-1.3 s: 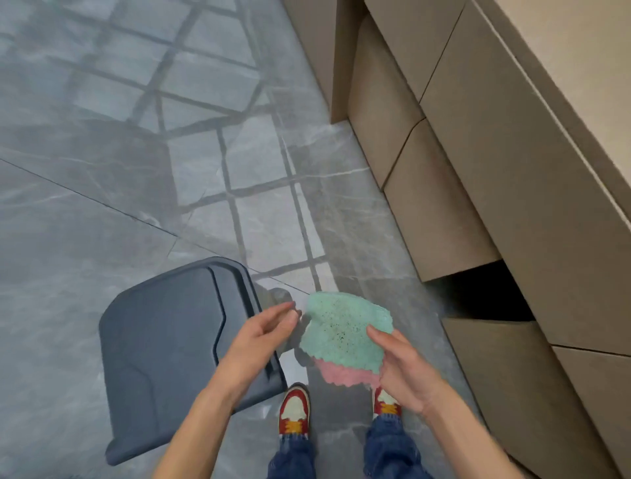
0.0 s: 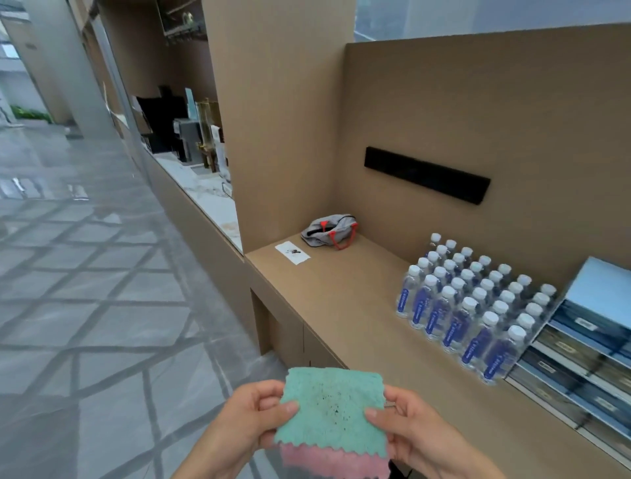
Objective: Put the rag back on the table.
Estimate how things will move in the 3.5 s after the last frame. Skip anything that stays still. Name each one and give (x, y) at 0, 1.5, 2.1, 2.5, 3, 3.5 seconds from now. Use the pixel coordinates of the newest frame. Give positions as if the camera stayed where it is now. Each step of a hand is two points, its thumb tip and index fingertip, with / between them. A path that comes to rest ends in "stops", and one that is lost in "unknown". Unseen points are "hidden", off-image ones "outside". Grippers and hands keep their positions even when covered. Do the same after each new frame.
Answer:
green and pink rag: (333, 420) (324, 275) (301, 263) (314, 271) (313, 277) (312, 276)
left hand: (301, 415)/(306, 400) (310, 265)/(313, 265) (293, 253)/(296, 252) (307, 263)/(310, 261) (307, 269)/(306, 266) (304, 265)/(299, 267)
right hand: (361, 422)/(341, 400) (339, 278)/(339, 268) (310, 268)/(313, 264) (323, 279)/(324, 271) (323, 283)/(331, 281) (323, 282)/(324, 290)

